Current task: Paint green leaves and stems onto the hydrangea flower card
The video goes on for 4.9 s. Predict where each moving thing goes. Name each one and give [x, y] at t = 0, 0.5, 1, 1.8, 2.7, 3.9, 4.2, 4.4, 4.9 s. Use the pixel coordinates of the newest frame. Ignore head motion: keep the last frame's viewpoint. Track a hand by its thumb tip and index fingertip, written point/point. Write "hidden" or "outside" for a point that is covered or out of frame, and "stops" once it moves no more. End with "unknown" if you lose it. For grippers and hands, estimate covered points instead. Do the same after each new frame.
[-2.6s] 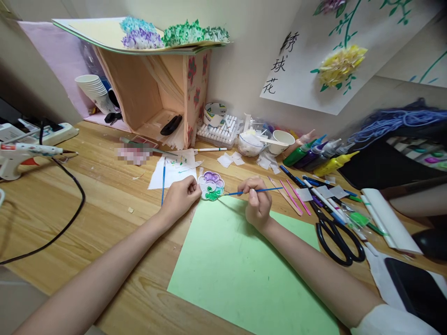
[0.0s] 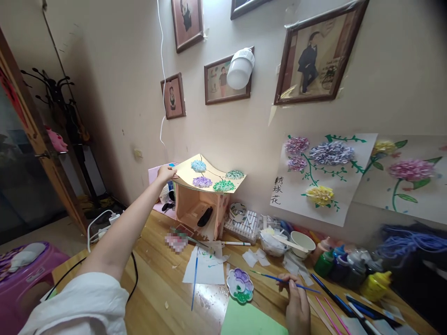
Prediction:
blue paintbrush: [286, 282] outside hidden hidden hidden hidden hidden hidden hidden
yellow hydrangea flower card: [208, 176] [230, 212] [276, 291] outside outside stops
flower-shaped paint palette: [240, 286] [240, 286] [240, 286] [240, 286] [240, 286] [246, 282] [246, 283] [228, 276] [222, 274]
right hand: [290, 280]/[284, 281] outside/[439, 328] unknown

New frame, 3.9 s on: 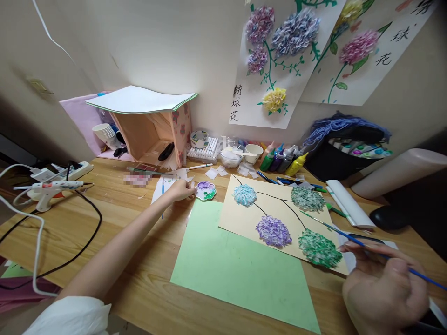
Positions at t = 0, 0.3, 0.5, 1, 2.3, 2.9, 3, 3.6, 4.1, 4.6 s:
blue paintbrush: [383, 256] [384, 257] [382, 257] [398, 265] [263, 231] [249, 232] stops
yellow hydrangea flower card: [279, 219] [279, 219] [279, 219] [279, 219] [254, 220] [244, 219] stops
flower-shaped paint palette: [205, 191] [205, 191] [190, 191] [183, 191] [175, 197] stops
left hand: [197, 191]/[192, 199] [196, 193]/[192, 199] [181, 195]/[174, 201] [191, 190]/[188, 196] [216, 216]/[210, 221] [207, 211]/[204, 218] stops
right hand: [384, 260]/[375, 251] [387, 261]/[375, 253] [389, 263]/[376, 254] [395, 262]/[374, 253] [264, 231]/[256, 234] [247, 233]/[238, 232] stops

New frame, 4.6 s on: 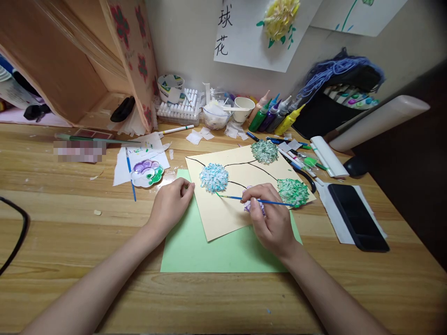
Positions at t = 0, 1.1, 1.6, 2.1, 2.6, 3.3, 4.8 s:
blue paintbrush: [256, 200] [263, 197] [261, 196] [259, 198] [265, 196] [262, 198] [256, 197]
right hand: [252, 201]/[243, 204] [259, 196]/[250, 200] [259, 196]/[249, 201] [256, 197]/[246, 203] [264, 194]/[252, 201] [258, 196]/[248, 202] [252, 197]/[242, 201]

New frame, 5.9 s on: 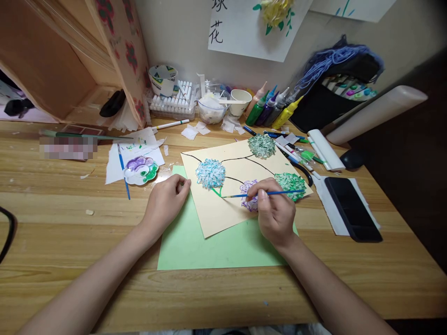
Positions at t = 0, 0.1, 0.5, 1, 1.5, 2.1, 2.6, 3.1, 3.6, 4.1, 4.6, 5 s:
blue paintbrush: [261, 195] [265, 194] [263, 190] [261, 187] [262, 185] [263, 187] [259, 188] [270, 178] [180, 156] [149, 153] [154, 157] [157, 159]
left hand: [191, 181]/[186, 189] [190, 181]/[186, 189] [191, 181]/[186, 190] [190, 181]/[187, 190] [190, 181]/[187, 190] [190, 182]/[187, 190] [191, 181]/[187, 190] [186, 180]/[186, 189] [86, 152]/[101, 155] [114, 164]/[131, 159] [118, 165]/[135, 158] [119, 168]/[136, 160]
right hand: [260, 192]/[248, 199] [261, 192]/[250, 199] [264, 188]/[251, 195] [260, 185]/[249, 190] [261, 184]/[249, 190] [262, 185]/[249, 191] [259, 187]/[247, 194] [279, 172]/[265, 176] [177, 152]/[168, 157] [155, 154]/[148, 157] [160, 160]/[151, 162] [168, 161]/[155, 167]

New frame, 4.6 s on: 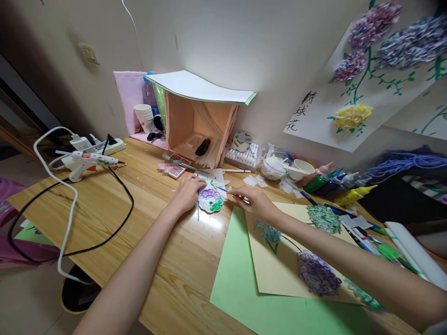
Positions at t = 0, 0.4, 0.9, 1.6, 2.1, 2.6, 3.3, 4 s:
blue paintbrush: [230, 193] [232, 195] [241, 184] [235, 185] [236, 188] [253, 179] [227, 191] [235, 187]
right hand: [234, 196]/[226, 195] [240, 199]/[227, 200] [242, 186]/[233, 182] [238, 185]/[231, 185] [241, 192]/[233, 193] [251, 182]/[243, 181] [227, 189]/[226, 199] [243, 178]/[238, 187]

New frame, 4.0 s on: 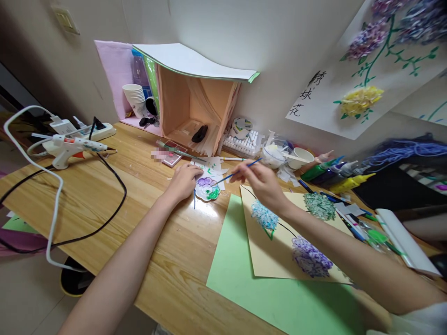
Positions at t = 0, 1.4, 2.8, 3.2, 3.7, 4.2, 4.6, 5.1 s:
blue paintbrush: [233, 174] [336, 249] [333, 248] [335, 249] [333, 250] [336, 249] [335, 250] [337, 246]
left hand: [195, 175]/[206, 176] [240, 210]/[253, 214] stops
right hand: [243, 165]/[236, 174] [333, 247]/[320, 246] [329, 246]/[318, 245] [329, 247]/[317, 246] [333, 249]/[318, 248] [333, 248]/[318, 245] [332, 249]/[317, 248] [337, 245]/[322, 242]

